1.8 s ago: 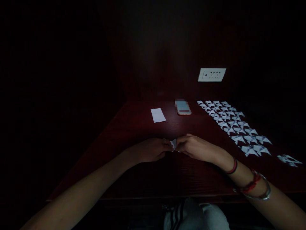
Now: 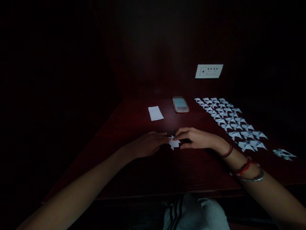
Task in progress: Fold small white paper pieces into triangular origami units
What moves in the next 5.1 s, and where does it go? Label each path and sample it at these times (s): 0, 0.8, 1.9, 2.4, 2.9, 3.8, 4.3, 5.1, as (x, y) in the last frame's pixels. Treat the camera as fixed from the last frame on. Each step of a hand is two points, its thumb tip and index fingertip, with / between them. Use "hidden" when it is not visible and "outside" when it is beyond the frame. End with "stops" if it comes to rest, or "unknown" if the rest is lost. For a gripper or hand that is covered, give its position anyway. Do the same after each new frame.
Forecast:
white folded paper star: (174, 143) (173, 141) (173, 141) (172, 140) stops
right hand: (183, 148)/(173, 142) (179, 147)/(174, 144) (179, 148)/(173, 143) (176, 140)/(175, 142) (178, 147)/(174, 145) (173, 140)/(174, 141) (177, 144)/(169, 144) (181, 139)/(175, 141)

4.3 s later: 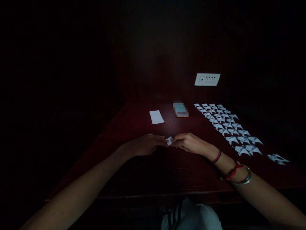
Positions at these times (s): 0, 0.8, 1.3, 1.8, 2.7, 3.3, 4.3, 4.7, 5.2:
right hand: (177, 147)/(170, 147) (181, 142)/(175, 144) (172, 139)/(170, 134) (173, 139)/(171, 138) (174, 140)/(172, 144) (176, 140)/(172, 143) (178, 140)/(171, 142) (177, 141)/(172, 142) (182, 139)/(175, 141)

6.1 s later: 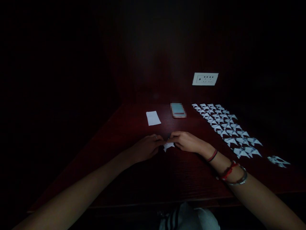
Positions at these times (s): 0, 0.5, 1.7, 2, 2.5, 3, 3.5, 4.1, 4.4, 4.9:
white folded paper star: (168, 146) (169, 146) (170, 148) (169, 148) (169, 149) (167, 149) (166, 147) (167, 142) (167, 141) (171, 140)
left hand: (158, 148)/(168, 144) (158, 147)/(168, 144) (167, 154)/(170, 148) (165, 154)/(170, 149) (161, 155)/(171, 151) (160, 148)/(168, 147) (150, 136)/(155, 136) (150, 134)/(154, 135) (150, 134)/(155, 133) (151, 133)/(156, 133)
right hand: (176, 143)/(167, 144) (175, 144)/(169, 145) (173, 142)/(173, 143) (173, 146)/(169, 140) (172, 149)/(169, 150) (173, 147)/(170, 148) (159, 151)/(168, 136) (173, 144)/(165, 126) (171, 145)/(164, 130) (176, 145)/(167, 129)

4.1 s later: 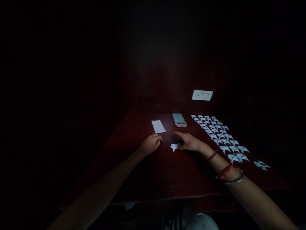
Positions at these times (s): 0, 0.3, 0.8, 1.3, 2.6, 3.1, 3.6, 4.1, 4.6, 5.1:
white folded paper star: (175, 147) (175, 146) (178, 145) (208, 135) (227, 124) (228, 125) hidden hidden hidden hidden
left hand: (160, 140)/(163, 141) (160, 140)/(164, 140) (161, 139)/(165, 139) (184, 138)/(188, 136) (213, 122)/(212, 117) (210, 122)/(209, 117) (193, 126)/(194, 119) (150, 126)/(148, 116) (151, 123)/(148, 115) (151, 122)/(149, 115)
right hand: (180, 149)/(173, 133) (179, 149)/(172, 137) (182, 150)/(174, 136) (214, 138)/(207, 127) (233, 130)/(231, 128) (236, 128)/(232, 127) (213, 123)/(210, 122) (162, 133)/(158, 125) unknown

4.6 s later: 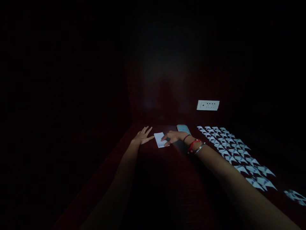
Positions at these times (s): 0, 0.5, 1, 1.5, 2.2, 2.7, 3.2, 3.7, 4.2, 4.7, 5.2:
white rectangular paper sheet: (162, 138) (161, 138) (167, 127) (176, 135) (188, 154) (187, 159) (192, 170) (192, 171) (193, 174) stops
left hand: (154, 137)/(152, 128) (154, 136)/(153, 127) (154, 136)/(152, 128) (154, 138)/(150, 130) (155, 140)/(151, 130) (183, 172)/(185, 161) (181, 173)/(186, 167) (181, 173)/(185, 165) (180, 173)/(183, 165) stops

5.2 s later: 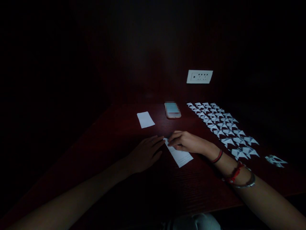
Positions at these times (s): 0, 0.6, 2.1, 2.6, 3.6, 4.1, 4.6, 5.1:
left hand: (162, 153)/(166, 142) (162, 153)/(167, 142) (161, 153)/(167, 142) (161, 153)/(166, 142) (162, 152)/(165, 144) (159, 144)/(160, 145) stops
right hand: (174, 147)/(168, 149) (175, 147)/(169, 149) (175, 140)/(168, 142) (182, 142)/(175, 144) (171, 144)/(169, 141) (164, 144)/(163, 145) (181, 138)/(182, 141) (169, 142)/(167, 144)

